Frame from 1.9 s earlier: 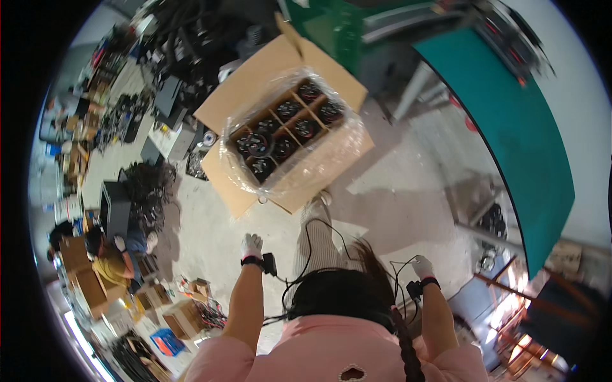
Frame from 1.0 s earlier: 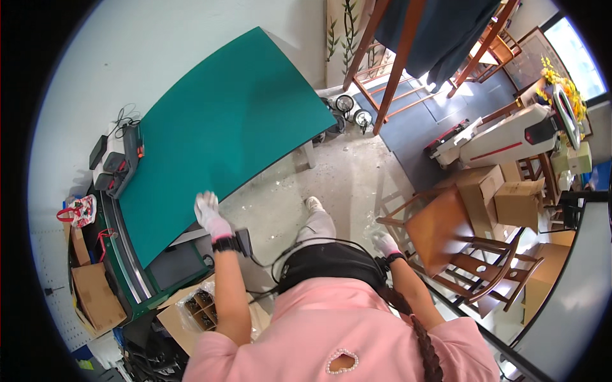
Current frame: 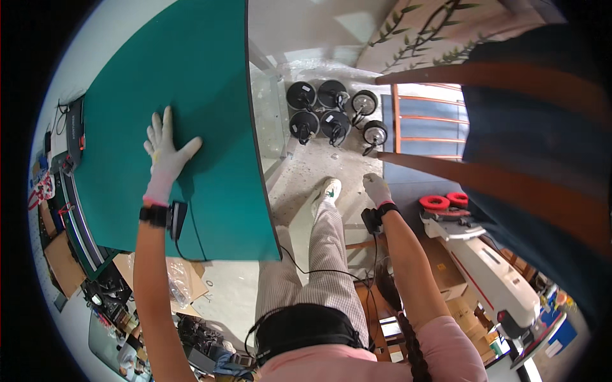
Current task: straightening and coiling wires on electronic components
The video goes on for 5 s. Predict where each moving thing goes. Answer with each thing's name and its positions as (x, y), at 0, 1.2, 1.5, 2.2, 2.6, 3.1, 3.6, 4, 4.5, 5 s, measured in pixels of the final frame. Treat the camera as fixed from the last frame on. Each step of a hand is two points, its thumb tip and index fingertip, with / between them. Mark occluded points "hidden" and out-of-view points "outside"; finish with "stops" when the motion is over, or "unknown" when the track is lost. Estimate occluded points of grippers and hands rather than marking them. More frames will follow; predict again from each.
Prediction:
round gray hub motor with black cable: (304, 125) (307, 126) (312, 154) (377, 279) (157, 319) (99, 220) (111, 197) (115, 199) (108, 213) (110, 210)
right hand: (364, 180)/(364, 179) (304, 130)/(304, 138) (310, 159)/(315, 169) (411, 287)/(406, 301) (182, 375)/outside (96, 220)/(103, 236) (99, 197)/(111, 193) (143, 228)/(133, 197) (134, 207)/(131, 189) (137, 206)/(132, 186)

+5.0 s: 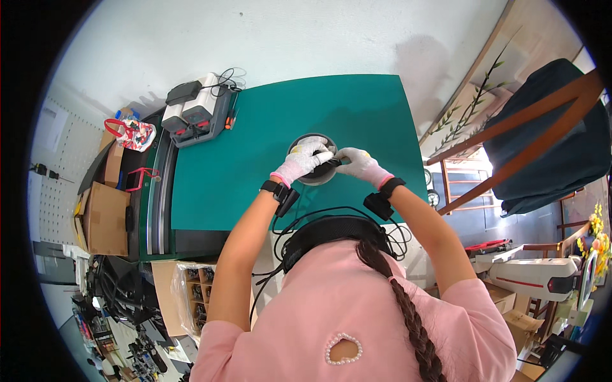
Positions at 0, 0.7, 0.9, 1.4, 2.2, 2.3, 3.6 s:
left hand: (328, 156)/(327, 153) (333, 147)/(328, 146) (333, 146)/(329, 148) (331, 138)/(326, 144) (330, 136)/(324, 151) (331, 133)/(327, 148) (324, 169)/(325, 158)
right hand: (341, 168)/(338, 156) (340, 160)/(335, 154) (342, 159)/(342, 152) (341, 153)/(343, 147) (346, 151)/(339, 144) (352, 151)/(344, 146) (345, 158)/(339, 150)

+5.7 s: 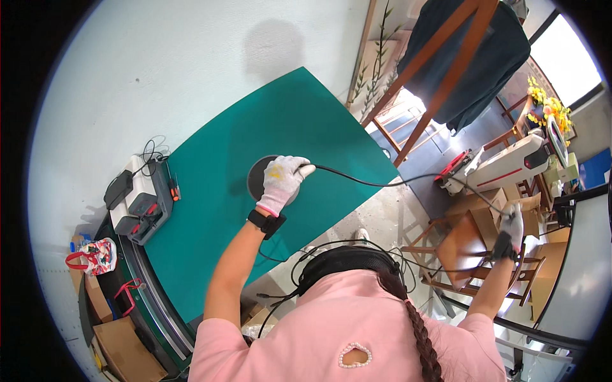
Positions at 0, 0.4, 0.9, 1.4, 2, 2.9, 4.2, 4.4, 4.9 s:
round gray hub motor with black cable: (271, 180) (287, 180) (295, 192) (353, 204) (321, 197) (358, 245) (345, 226) (345, 226) (356, 231)
left hand: (313, 171)/(308, 164) (328, 189)/(325, 183) (335, 170)/(324, 171) (314, 168)/(318, 167) (325, 192)/(325, 186) (436, 212)/(439, 188) (419, 185)/(404, 164) (425, 185)/(421, 164) (428, 194)/(424, 175)
right hand: (517, 202)/(514, 205) (525, 175)/(528, 169) (514, 176)/(514, 184) (526, 142)/(523, 132) (531, 160)/(523, 154) (437, 185)/(418, 178) (426, 183)/(410, 173) (414, 191)/(402, 177) (435, 195)/(407, 202)

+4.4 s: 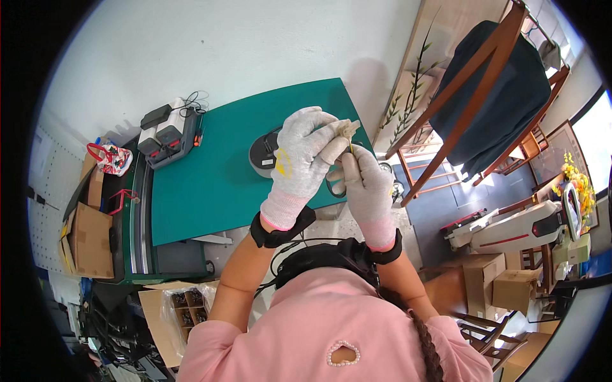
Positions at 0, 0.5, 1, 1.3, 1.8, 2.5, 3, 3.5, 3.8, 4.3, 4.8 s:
left hand: (346, 143)/(344, 123) (346, 150)/(349, 136) (352, 151)/(354, 140) (348, 153)/(345, 141) (349, 164)/(352, 143) (323, 154)/(329, 145) (333, 161)/(336, 144) (327, 160)/(341, 152) (328, 179)/(342, 166) (300, 139)/(315, 133) (301, 140)/(315, 136)
right hand: (345, 156)/(342, 146) (357, 157)/(334, 161) (360, 154)/(343, 157) (341, 167)/(342, 154) (348, 164)/(332, 165) (339, 164)/(331, 159) (350, 162)/(339, 161) (340, 167)/(327, 176) (341, 175)/(331, 179) (330, 173)/(316, 168) (323, 177)/(315, 183)

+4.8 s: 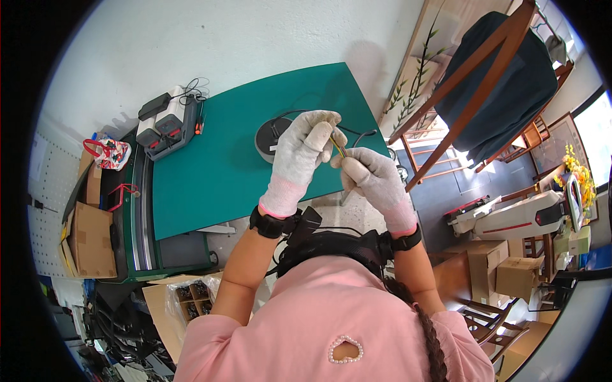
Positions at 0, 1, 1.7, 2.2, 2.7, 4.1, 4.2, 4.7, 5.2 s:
round gray hub motor with black cable: (276, 140) (271, 137) (258, 142) (258, 139) (281, 122) (338, 98) (336, 98) (306, 104) (277, 106)
left hand: (325, 123)/(337, 119) (329, 147)/(340, 131) (302, 154)/(304, 131) (307, 146)/(316, 129) (349, 122)/(349, 101) (402, 86)/(398, 78) (402, 86)/(397, 79) (356, 88)/(352, 82) (315, 106)/(317, 89)
right hand: (346, 162)/(337, 169) (350, 174)/(343, 171) (329, 181)/(321, 176) (330, 178)/(320, 176) (366, 128)/(357, 133) (415, 91)/(406, 95) (411, 92)/(403, 96) (379, 94)/(370, 98) (337, 112)/(332, 110)

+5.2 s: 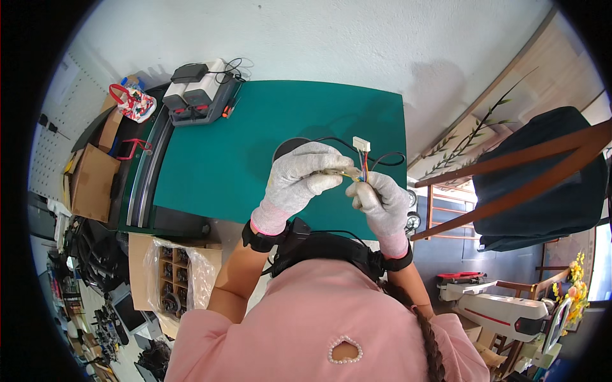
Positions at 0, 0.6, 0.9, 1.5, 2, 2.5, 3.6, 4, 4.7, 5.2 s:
round gray hub motor with black cable: (294, 158) (282, 155) (284, 156) (289, 157) (290, 159) (293, 163) (311, 168) (330, 173) (329, 185) (315, 201)
left hand: (335, 179)/(344, 160) (315, 177)/(321, 155) (314, 156)/(321, 132) (324, 152)/(341, 142) (318, 159)/(337, 132) (310, 97)/(314, 94) (397, 164)/(402, 173) (452, 179)/(440, 182) (452, 218)/(444, 216) (429, 258)/(415, 251)
right hand: (360, 185)/(357, 180) (345, 182)/(340, 180) (350, 179)/(352, 171) (349, 187)/(351, 178) (373, 159)/(358, 161) (346, 168)/(333, 166) (462, 146)/(455, 129) (498, 179)/(494, 167) (541, 271)/(546, 256) (522, 353)/(532, 342)

